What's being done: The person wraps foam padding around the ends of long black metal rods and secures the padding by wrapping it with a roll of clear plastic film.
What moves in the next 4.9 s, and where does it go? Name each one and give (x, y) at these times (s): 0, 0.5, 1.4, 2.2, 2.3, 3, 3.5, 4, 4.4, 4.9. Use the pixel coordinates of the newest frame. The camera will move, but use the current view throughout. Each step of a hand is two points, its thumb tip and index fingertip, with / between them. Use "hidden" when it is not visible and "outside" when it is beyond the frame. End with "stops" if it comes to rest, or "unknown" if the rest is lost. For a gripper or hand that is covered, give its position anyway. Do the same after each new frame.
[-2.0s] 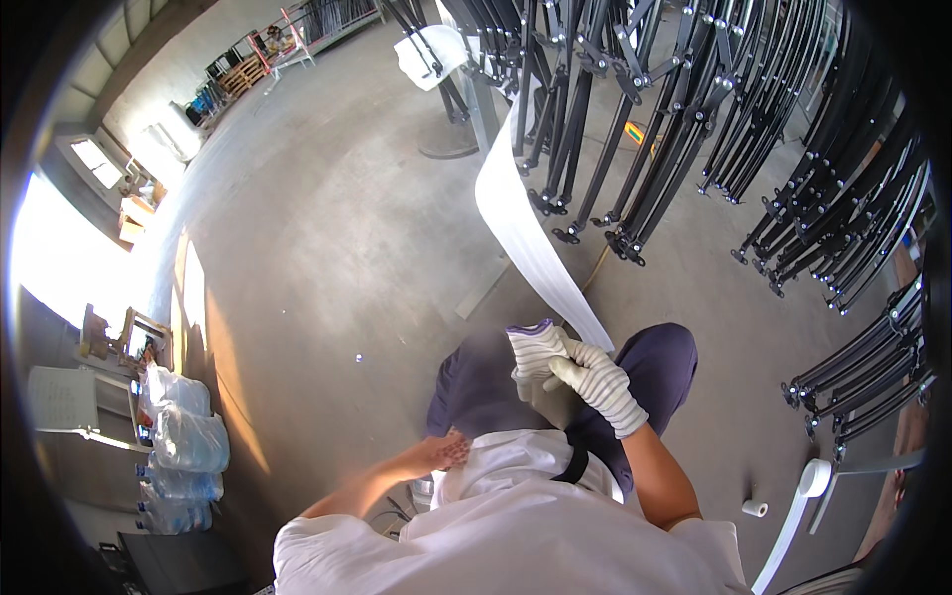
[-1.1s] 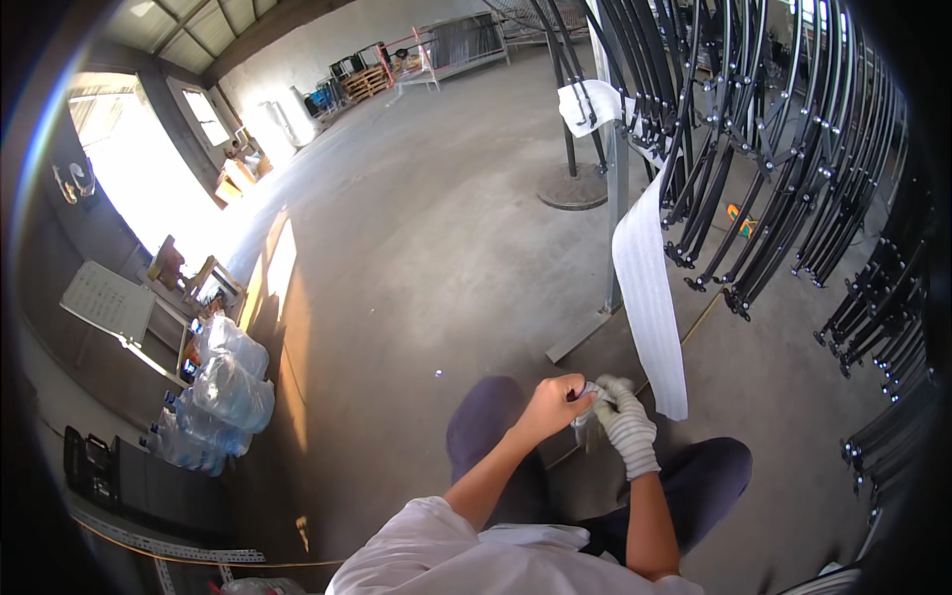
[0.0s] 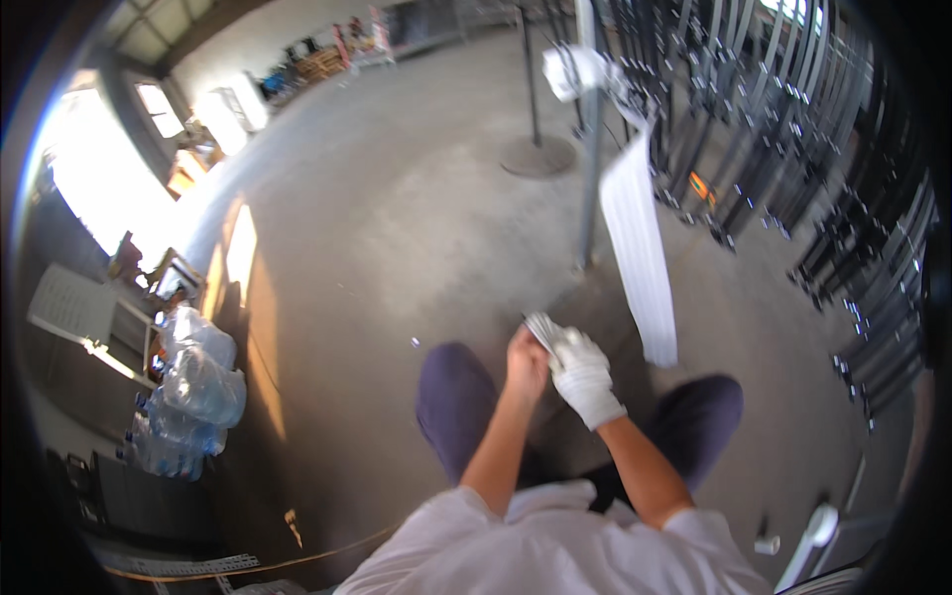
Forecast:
white foam padding strip: (628, 201) (628, 201) (628, 201) (628, 201) (628, 201) (628, 201) (628, 201) (628, 201) (637, 183) (656, 191)
bundle of long black metal rods: (632, 52) (632, 52) (632, 52) (632, 52) (632, 52) (632, 52) (632, 52) (632, 52) (632, 52) (663, 64)
small folding stool: hidden hidden (576, 461) (539, 459) (554, 473) (538, 445) (539, 400) hidden hidden hidden
left hand: (542, 355)/(547, 320) (581, 318)/(601, 319) (524, 294)/(544, 276) (542, 214)/(553, 235) (553, 208)/(557, 220) (494, 219)/(502, 234) (530, 238)/(537, 232) (603, 96)/(610, 93) (648, 135)/(649, 134) (678, 161)/(675, 158)
right hand: (553, 357)/(558, 351) (551, 374)/(557, 372) (562, 373)/(566, 369) (550, 477)/(549, 474) (546, 503)/(540, 501) (518, 475)/(520, 479) (558, 364)/(555, 353) (615, 82)/(642, 55) (662, 94)/(692, 69) (672, 93)/(711, 100)

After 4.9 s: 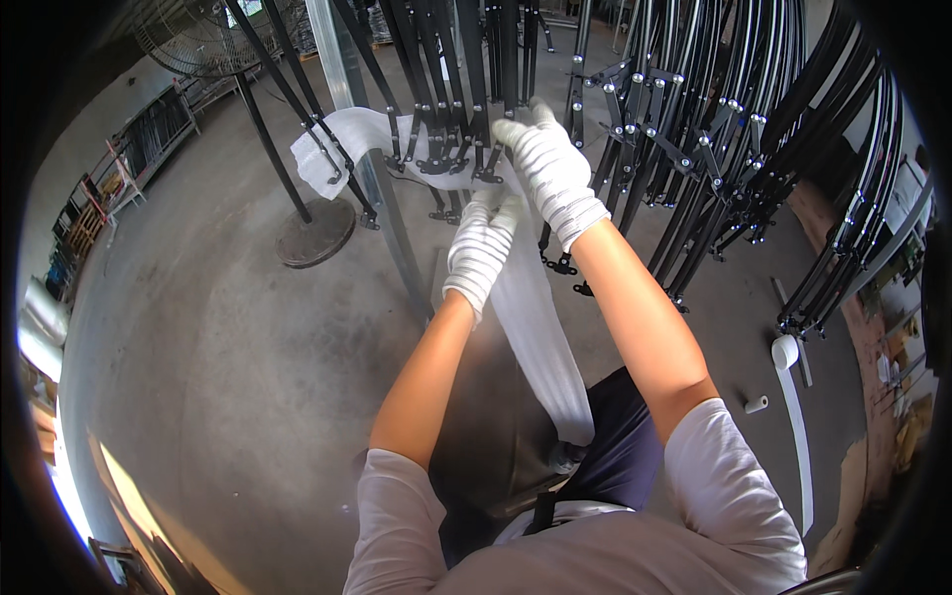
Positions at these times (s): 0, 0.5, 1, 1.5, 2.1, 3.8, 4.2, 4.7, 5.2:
white foam padding strip: (518, 275) (526, 265) (514, 270) (516, 270) (513, 266) (471, 240) (514, 245) (520, 257) (511, 246)
left hand: (509, 201)/(497, 194) (384, 174)/(384, 165) (326, 111)/(277, 91) (421, 104)/(408, 65) (452, 109)/(356, 61) (293, 143)/(294, 145) stops
right hand: (490, 126)/(533, 104) (515, 154)/(516, 145) (514, 146)/(509, 129) (510, 145)/(506, 130) (509, 148)/(504, 131) (532, 123)/(525, 124) (503, 110)/(504, 112) (500, 122)/(513, 97) (497, 164)/(515, 147)

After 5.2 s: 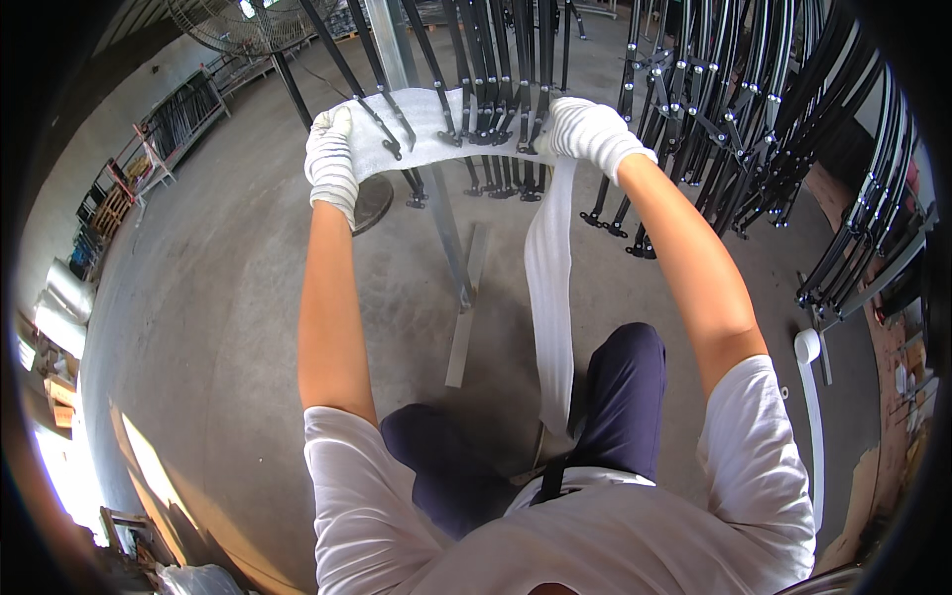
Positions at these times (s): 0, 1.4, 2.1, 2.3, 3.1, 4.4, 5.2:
white foam padding strip: (553, 208) (541, 186) (560, 168) (573, 169) (593, 161) (607, 175) (592, 180)
bundle of long black metal rods: (491, 67) outside outside (492, 24) (498, 43) (502, 63) (495, 65)
left hand: (343, 106)/(347, 108) outside (461, 23)/outside (452, 121)/(417, 50) (438, 88)/(453, 81) (415, 130)/(417, 122) (434, 124)/(428, 118)
right hand: (541, 133)/(557, 120) (544, 103)/(537, 12) (543, 76)/outside (522, 71)/(525, 21) (562, 100)/(544, 75) (563, 99)/(518, 72) (553, 106)/(515, 76)

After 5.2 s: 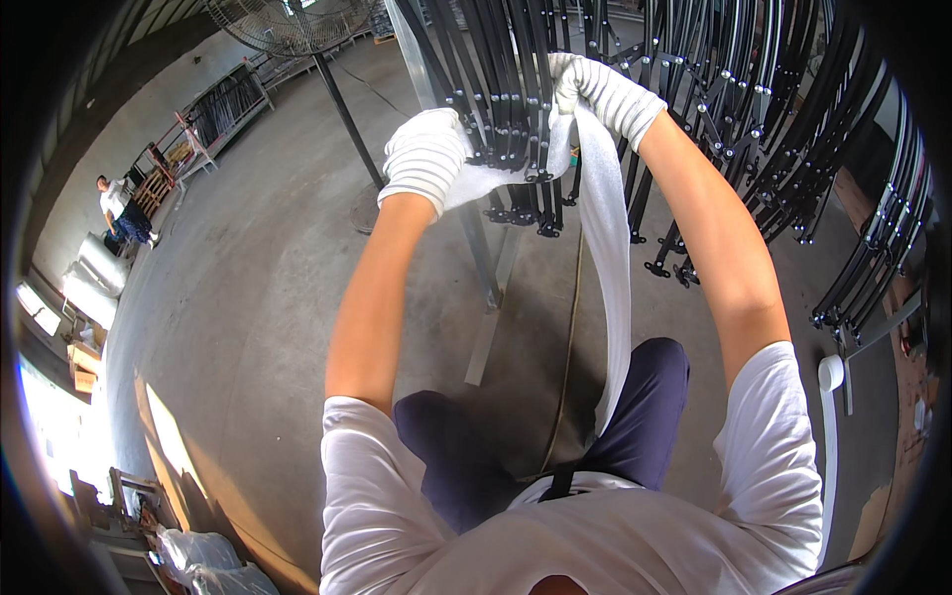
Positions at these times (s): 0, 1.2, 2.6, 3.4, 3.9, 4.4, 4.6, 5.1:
white foam padding strip: (599, 186) (593, 191) (573, 204) (546, 211) (554, 224) (555, 215) (587, 217) (609, 231)
bundle of long black metal rods: (506, 74) outside (492, 33) outside (415, 16) (483, 31) (490, 34) (512, 10)
left hand: (451, 129)/(446, 123) (529, 127)/(516, 114) (473, 148)/(457, 115) (482, 136)/(409, 108) (496, 142)/(409, 109) (511, 133)/(399, 104) (520, 135)/(410, 100) (522, 133)/(402, 93)
right hand: (559, 113)/(522, 85) (560, 107)/(548, 88) (519, 98)/(506, 98) (477, 114)/(444, 79) (504, 137)/(507, 89) (530, 136)/(542, 100) (554, 139)/(547, 111) (596, 146)/(586, 134)

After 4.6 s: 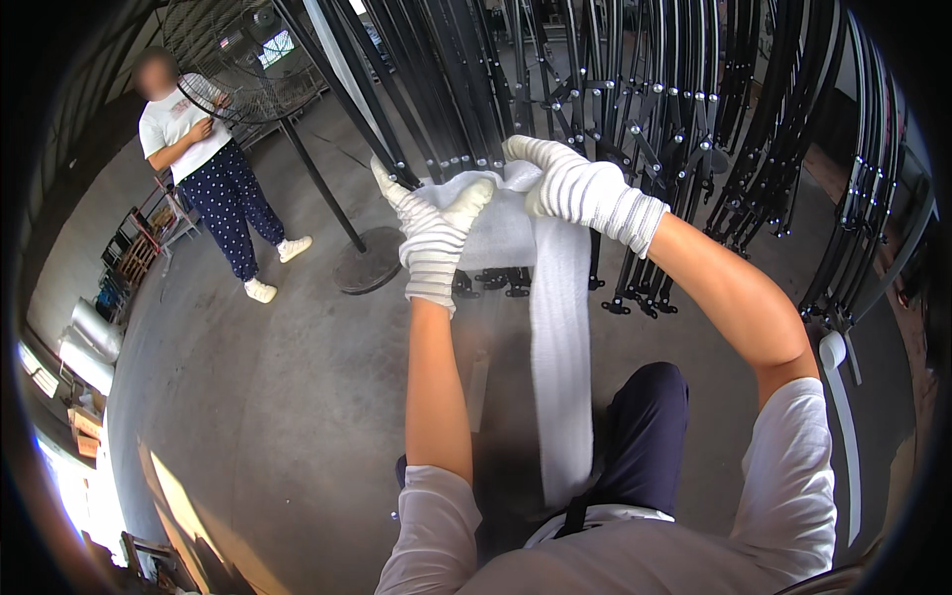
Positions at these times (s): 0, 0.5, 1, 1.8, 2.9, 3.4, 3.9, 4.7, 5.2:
white foam padding strip: (556, 260) (579, 272) (571, 267) (558, 208) (523, 165) (531, 170) (536, 179) (512, 215) (507, 209)
bundle of long black metal rods: (439, 89) (456, 62) (462, 76) (434, 54) (431, 90) (425, 106) (443, 113) (454, 123) (465, 110)
left hand: (481, 187)/(371, 165) (481, 187)/(361, 162) (456, 219)/(409, 164) (384, 28)/(374, 31) (428, 116)/(438, 150) (447, 235)/(438, 236) (425, 202)/(424, 206) (435, 204)/(438, 200) (482, 170)/(476, 157)
right hand: (513, 190)/(503, 160) (555, 189)/(544, 178) (516, 189)/(507, 169) (525, 186)/(503, 172) (448, 64)/(395, 71) (436, 58)/(371, 52) (409, 65)/(373, 63) (418, 60)/(390, 70) (445, 55)/(421, 70)

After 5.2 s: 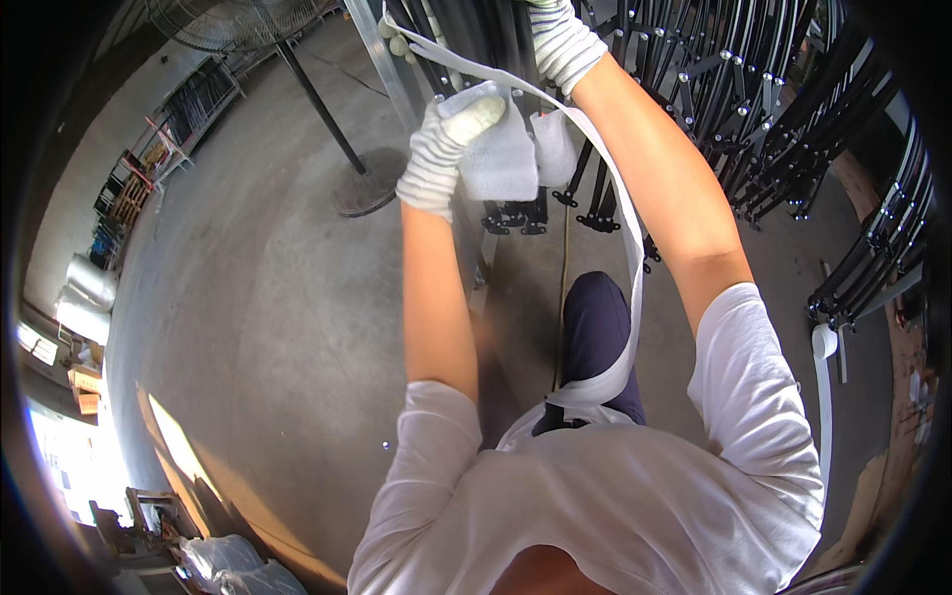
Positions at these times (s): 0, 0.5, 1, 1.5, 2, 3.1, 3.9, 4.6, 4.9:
white foam padding strip: (521, 146) (590, 217) (584, 210) (611, 189) (440, 166) (455, 179) (477, 234) (482, 247) (489, 225)
bundle of long black metal rods: (483, 37) (456, 40) (464, 36) (468, 41) (455, 24) outside outside outside (415, 0)
left hand: (496, 102)/(490, 86) (459, 107)/(465, 95) (448, 110)/(448, 87) (486, 115)/(453, 81) (501, 107)/(503, 76) (471, 113)/(425, 78) outside outside (481, 235)/(390, 158)
right hand: outside (521, 152)/(535, 113) (520, 101)/(530, 89) (549, 86)/(532, 92) (513, 124)/(489, 90) (491, 112)/(481, 75) (437, 117)/(421, 72) (449, 98)/(421, 82) (464, 94)/(436, 78)

